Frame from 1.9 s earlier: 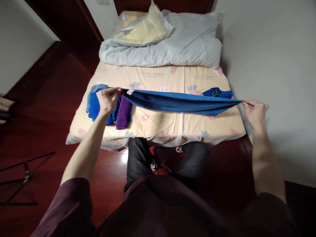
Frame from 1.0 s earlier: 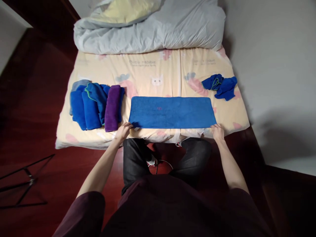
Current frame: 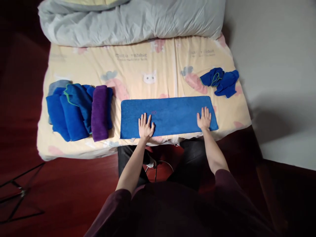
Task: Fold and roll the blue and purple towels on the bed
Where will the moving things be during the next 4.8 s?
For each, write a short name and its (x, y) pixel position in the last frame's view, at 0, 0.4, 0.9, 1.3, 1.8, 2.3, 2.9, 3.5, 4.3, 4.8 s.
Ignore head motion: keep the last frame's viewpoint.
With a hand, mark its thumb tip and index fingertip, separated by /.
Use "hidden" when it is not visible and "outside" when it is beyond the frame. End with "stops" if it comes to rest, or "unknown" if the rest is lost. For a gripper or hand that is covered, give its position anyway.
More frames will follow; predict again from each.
left hand: (153, 123)/(151, 115) (163, 123)/(160, 115) (163, 112)/(160, 105) (133, 107)/(128, 100) (133, 106)/(129, 100) (133, 106)/(128, 99) (130, 138)/(122, 130) (133, 162)/(126, 153) (170, 103)/(172, 100) (171, 97)/(171, 96)
right hand: (198, 114)/(202, 108) (202, 114)/(206, 107) (201, 114)/(206, 106) (201, 114)/(205, 107) (164, 109)/(165, 102) (202, 100)/(207, 94) (213, 119)/(214, 113) (172, 136)/(172, 136) (173, 133)/(172, 134) (173, 133)/(171, 133)

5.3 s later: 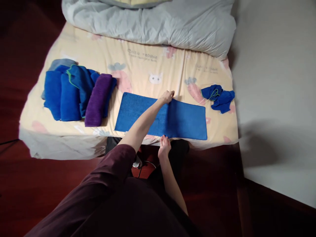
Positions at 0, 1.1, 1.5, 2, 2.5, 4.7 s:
blue microfiber towel: (164, 118) (175, 122) (149, 145) (128, 164) (134, 120) (150, 120)
left hand: (172, 98)/(173, 97) outside unknown
right hand: (167, 137)/(165, 137) (298, 114)/(286, 100) (276, 119)/(275, 101) (221, 173)/(225, 145) (187, 91)/(196, 89) unknown

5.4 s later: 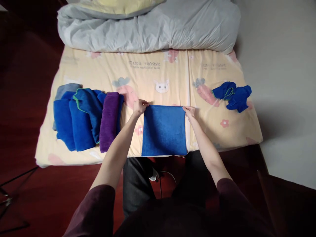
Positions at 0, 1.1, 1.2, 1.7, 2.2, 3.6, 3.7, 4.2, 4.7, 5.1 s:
left hand: (148, 105)/(149, 105) (154, 109)/(150, 101) (156, 108)/(152, 100) (159, 132)/(157, 122) (148, 150)/(144, 139) (144, 150)/(148, 148) (145, 149)/(148, 148) (145, 142)/(145, 141) (145, 145)/(144, 145) (142, 144)/(143, 144)
right hand: (182, 106)/(183, 108) (171, 110)/(173, 103) (171, 110)/(174, 102) (171, 132)/(172, 122) (182, 145)/(181, 137) (184, 145)/(179, 142) (184, 145)/(179, 142) (184, 140)/(183, 138) (185, 141)/(184, 141) (185, 141)/(183, 141)

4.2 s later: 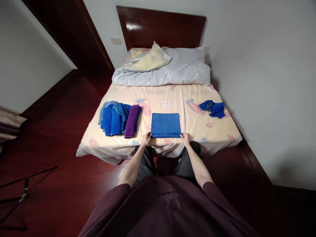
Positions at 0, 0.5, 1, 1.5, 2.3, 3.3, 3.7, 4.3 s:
left hand: (153, 134)/(152, 134) (152, 138)/(152, 138) (150, 137)/(151, 138) (152, 136)/(152, 136) (154, 143)/(156, 136) (151, 140)/(151, 139) (153, 138)/(151, 138) (150, 137)/(150, 137)
right hand: (180, 135)/(179, 134) (181, 136)/(180, 136) (181, 137)/(180, 137) (180, 136)/(180, 136) (177, 141)/(175, 136) (177, 138)/(178, 137) unknown

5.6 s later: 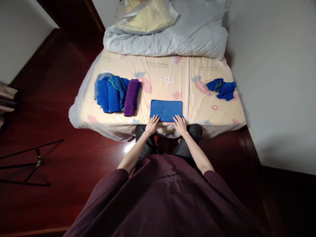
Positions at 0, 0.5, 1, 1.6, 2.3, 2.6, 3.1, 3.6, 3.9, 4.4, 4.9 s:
blue microfiber towel: (166, 111) (167, 111) (167, 110) (166, 112) (166, 114) (165, 115) (166, 114) (166, 114) (166, 113) (166, 116) (165, 117)
left hand: (158, 124)/(160, 118) (157, 120)/(160, 115) (156, 119)/(158, 117) (153, 116)/(152, 115) (151, 115)/(150, 116) (151, 115)/(150, 116) (157, 121)/(160, 116) (159, 121)/(162, 115) (156, 118)/(161, 115) (153, 119)/(153, 117) (151, 114)/(150, 115)
right hand: (175, 123)/(173, 118) (176, 120)/(174, 117) (176, 119)/(174, 118) (177, 116)/(178, 116) (178, 114)/(180, 118) (178, 114)/(179, 118) (176, 121)/(174, 116) (175, 121)/(172, 115) (178, 118)/(173, 114) (178, 118)/(177, 117) (178, 114)/(182, 119)

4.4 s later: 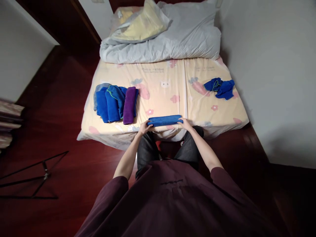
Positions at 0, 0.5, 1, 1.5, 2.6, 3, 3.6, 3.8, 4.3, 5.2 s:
blue microfiber towel: (165, 120) (165, 122) (165, 122) (165, 122) (163, 121) (163, 117) (141, 105) (133, 106) stops
left hand: (153, 125)/(152, 122) (150, 120)/(150, 121) (150, 120)/(150, 121) (150, 120)/(150, 121) (157, 117)/(156, 119) (156, 110)/(154, 110) (143, 102)/(143, 98) (135, 103)/(135, 98) (134, 107)/(133, 104) (134, 107)/(132, 103)

